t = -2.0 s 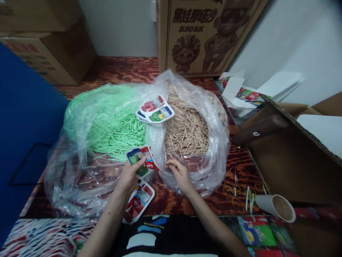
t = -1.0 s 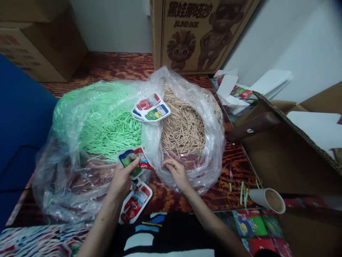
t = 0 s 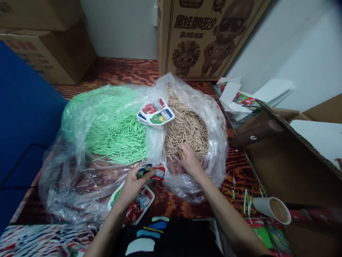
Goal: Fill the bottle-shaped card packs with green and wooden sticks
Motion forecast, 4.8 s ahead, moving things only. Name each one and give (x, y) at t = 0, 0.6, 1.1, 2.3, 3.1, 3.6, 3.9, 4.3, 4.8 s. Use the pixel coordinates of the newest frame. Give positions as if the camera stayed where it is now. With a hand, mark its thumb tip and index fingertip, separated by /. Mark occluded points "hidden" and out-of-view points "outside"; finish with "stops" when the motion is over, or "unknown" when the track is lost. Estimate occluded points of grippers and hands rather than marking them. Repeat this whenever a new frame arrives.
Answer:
bottle-shaped card pack: (152, 171) (158, 171) (161, 172) (92, 184) (72, 170) (73, 168) stops
bottle-shaped card pack: (135, 201) (135, 201) (135, 201) (135, 201) (135, 201) (135, 201) (135, 201) (135, 201) (119, 203)
bunch of wooden sticks: (177, 162) (180, 152) (166, 162) hidden hidden hidden hidden hidden hidden
bunch of green sticks: hidden hidden hidden hidden hidden (128, 149) (126, 170) (136, 164) (140, 167)
left hand: (154, 173)/(154, 171) (160, 172)/(160, 172) (162, 172)/(161, 173) (87, 186)/(87, 184) (66, 169)/(65, 167) unknown
right hand: (181, 151)/(177, 153) (183, 139)/(180, 143) (170, 151)/(169, 158) (125, 161)/(124, 166) (123, 155)/(122, 155) (123, 155)/(129, 156) (123, 175)/(128, 176) (130, 171)/(131, 171) (136, 168)/(134, 172)

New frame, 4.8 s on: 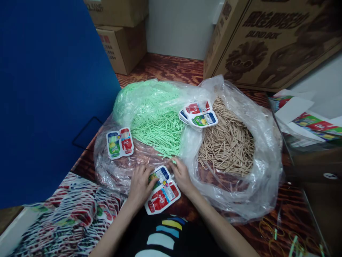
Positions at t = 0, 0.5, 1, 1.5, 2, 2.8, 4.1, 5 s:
bottle-shaped card pack: (160, 190) (158, 187) (156, 183) (154, 178) (154, 176) (157, 179) (180, 184) (178, 181)
bunch of green sticks: (174, 162) (173, 161) (171, 160) (174, 164) (177, 165) (178, 166) (195, 151) (178, 158)
left hand: (156, 177)/(155, 171) (153, 172)/(149, 178) (148, 169)/(148, 172) (144, 167)/(146, 169) (143, 166)/(144, 167) (147, 168)/(147, 169) (169, 167)/(172, 169) (167, 165)/(171, 165)
right hand: (170, 162)/(167, 165) (167, 153)/(164, 155) (168, 160)/(165, 161) (170, 163)/(166, 166) (173, 165)/(169, 168) (173, 166)/(169, 169) (196, 146)/(193, 148) (178, 160)/(174, 151)

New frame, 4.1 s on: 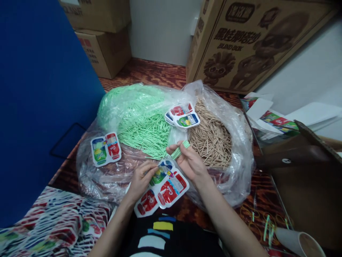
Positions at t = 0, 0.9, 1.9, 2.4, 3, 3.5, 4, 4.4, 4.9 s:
bottle-shaped card pack: (168, 183) (166, 180) (175, 182) (184, 178) (181, 176) (182, 176) (176, 175) (177, 176) (171, 172)
bunch of green sticks: (180, 149) (164, 157) hidden hidden hidden hidden hidden hidden hidden
bunch of wooden sticks: hidden hidden hidden hidden hidden hidden (215, 150) (221, 150) (201, 163)
left hand: (157, 168)/(160, 170) (156, 165)/(159, 166) (176, 180)/(175, 180) (185, 178)/(185, 179) (184, 178)/(185, 170) (186, 178)/(186, 170) (180, 177)/(179, 174) (181, 179)/(179, 176) (174, 175)/(172, 173)
right hand: (180, 144)/(178, 147) (164, 160)/(161, 152) (184, 172)/(188, 182) (195, 153)/(195, 154) (195, 147)/(192, 146) (211, 133)/(209, 136) (213, 142)/(213, 141) (221, 144)/(221, 144) (200, 163)/(197, 163)

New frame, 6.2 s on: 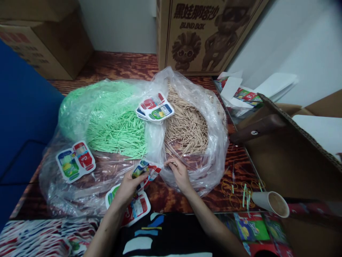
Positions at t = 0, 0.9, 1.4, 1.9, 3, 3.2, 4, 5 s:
bottle-shaped card pack: (146, 172) (147, 171) (131, 188) (102, 217) (152, 169) (149, 168) (71, 163) (64, 166)
bunch of wooden sticks: (174, 164) (175, 164) (173, 163) (174, 164) (160, 156) hidden hidden hidden
right hand: (170, 163)/(166, 165) (170, 163)/(166, 165) (170, 163)/(166, 165) (170, 163)/(166, 165) (161, 157)/(158, 149) (161, 160)/(156, 160) (140, 155)/(140, 152) (128, 151)/(133, 152)

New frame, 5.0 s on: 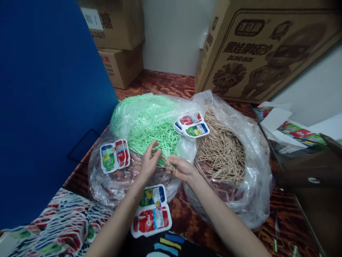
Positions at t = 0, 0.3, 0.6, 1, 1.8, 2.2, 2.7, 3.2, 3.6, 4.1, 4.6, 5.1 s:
bottle-shaped card pack: (151, 211) (151, 211) (151, 211) (151, 211) (153, 209) (153, 199) (155, 192) (152, 190) (158, 192) (167, 194) (175, 186) (176, 190)
bunch of green sticks: (168, 161) (168, 165) (165, 165) (168, 173) (165, 173) (167, 172) (168, 172) (171, 173) (181, 161) (183, 160) (173, 167) hidden
left hand: (160, 150)/(158, 141) (167, 148)/(169, 149) (162, 151)/(166, 152) (164, 156)/(170, 157) (151, 195)/(150, 190) (147, 186)/(146, 187) (146, 182)/(149, 183) (144, 180)/(146, 179) (150, 178)/(153, 180) (163, 179)/(166, 181) (165, 174)/(168, 172) (175, 194)/(173, 190)
right hand: (166, 159)/(168, 161) (163, 166)/(165, 165) (163, 166)/(163, 164) (163, 168)/(163, 168) (162, 174)/(159, 177) (163, 173)/(160, 177) (165, 173)/(161, 177) (166, 175)/(162, 177) (179, 157)/(178, 159) (183, 153)/(181, 157) (175, 173)/(171, 159) (182, 178)/(175, 169)

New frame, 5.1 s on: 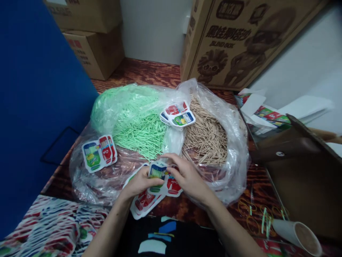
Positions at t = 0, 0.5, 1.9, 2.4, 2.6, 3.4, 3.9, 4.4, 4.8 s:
bottle-shaped card pack: (164, 178) (169, 180) (175, 172) (175, 172) (175, 172) (179, 169) (193, 147) (166, 149) (174, 159)
bunch of wooden sticks: hidden hidden hidden hidden hidden (200, 149) (201, 150) (202, 152) (187, 164)
left hand: (163, 183)/(162, 180) (172, 178)/(172, 175) (173, 174)/(176, 175) (173, 174)/(176, 175) (173, 174)/(176, 173) (183, 171)/(184, 167) (198, 146)/(194, 148) (174, 147)/(172, 143) (182, 158)/(180, 156)
right hand: (169, 167)/(161, 159) (176, 172)/(182, 181) (179, 149)/(179, 146) (182, 146)/(180, 144) (182, 148)/(180, 146) (195, 142)/(199, 146) (185, 160)/(187, 162) (199, 145)/(197, 148) (180, 167)/(180, 170)

